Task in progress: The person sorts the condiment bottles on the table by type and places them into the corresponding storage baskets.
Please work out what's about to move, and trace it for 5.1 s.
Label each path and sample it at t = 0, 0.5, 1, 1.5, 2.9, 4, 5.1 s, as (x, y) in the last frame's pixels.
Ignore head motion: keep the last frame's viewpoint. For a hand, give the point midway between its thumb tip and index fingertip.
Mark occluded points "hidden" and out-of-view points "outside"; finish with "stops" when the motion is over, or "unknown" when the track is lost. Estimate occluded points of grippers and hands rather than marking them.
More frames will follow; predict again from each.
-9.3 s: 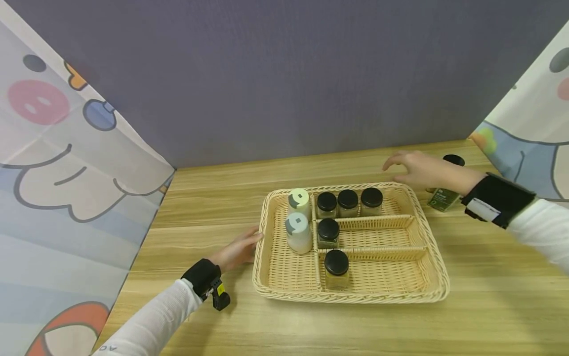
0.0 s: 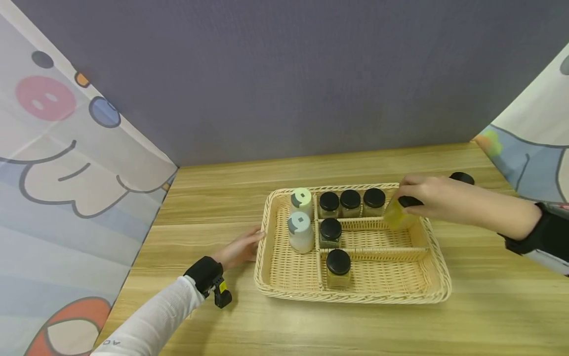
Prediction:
black-lidded jar of yellow spice: (401, 214) (392, 221) (379, 229) (369, 231) (354, 233) (354, 233) (362, 229)
right hand: (404, 210) (396, 220) (382, 228) (371, 232) (354, 235) (353, 236) (361, 227)

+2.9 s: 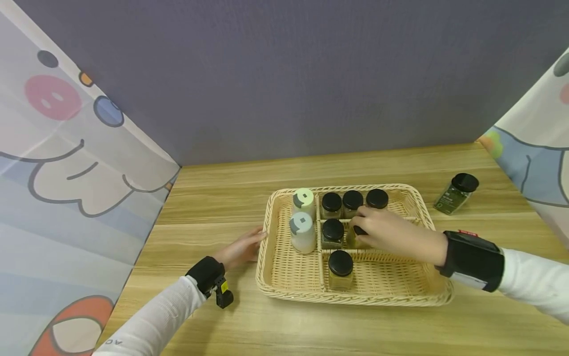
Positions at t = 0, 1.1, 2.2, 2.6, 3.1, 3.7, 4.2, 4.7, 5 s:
black-lidded jar of yellow spice: (357, 234) (356, 234) (365, 231) (367, 233) (366, 244) (367, 254) (367, 264) (366, 268) (366, 269)
right hand: (357, 236) (356, 237) (364, 228) (367, 231) (367, 243) (370, 255) (370, 265) (369, 270) (367, 270)

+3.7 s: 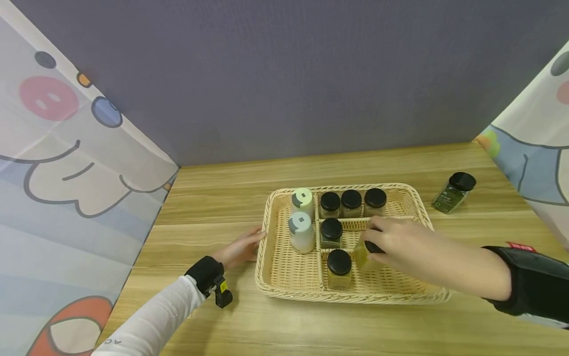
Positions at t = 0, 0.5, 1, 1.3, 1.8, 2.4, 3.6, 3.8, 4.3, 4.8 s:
black-lidded jar of yellow spice: (365, 253) (365, 263) (364, 267) (364, 268) (365, 268) (366, 270) (370, 265) stops
right hand: (368, 254) (368, 264) (367, 268) (365, 269) (365, 268) (363, 268) (368, 233) (381, 218) (419, 188) (451, 175)

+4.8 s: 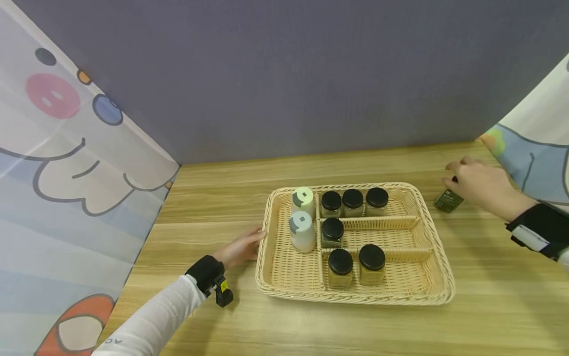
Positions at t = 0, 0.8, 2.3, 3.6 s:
black-lidded jar of green herbs: (450, 198) (450, 196) (449, 196) (458, 177)
right hand: (454, 174) (462, 177) (458, 180) (464, 160)

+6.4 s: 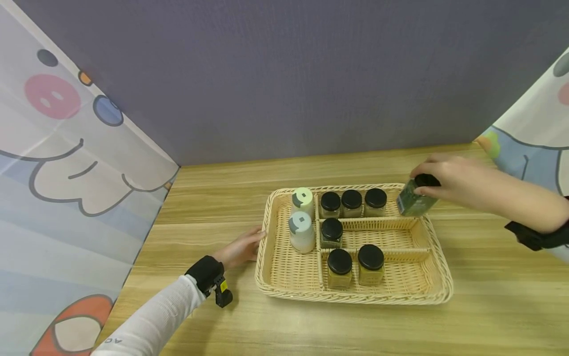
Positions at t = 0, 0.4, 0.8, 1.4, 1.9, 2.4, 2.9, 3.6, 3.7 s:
black-lidded jar of green herbs: (417, 196) (410, 203) (403, 208) (390, 216) (374, 223) (364, 229) (359, 231) stops
right hand: (420, 187) (414, 195) (406, 201) (390, 209) (372, 217) (363, 222) (357, 225) (354, 229) (353, 230)

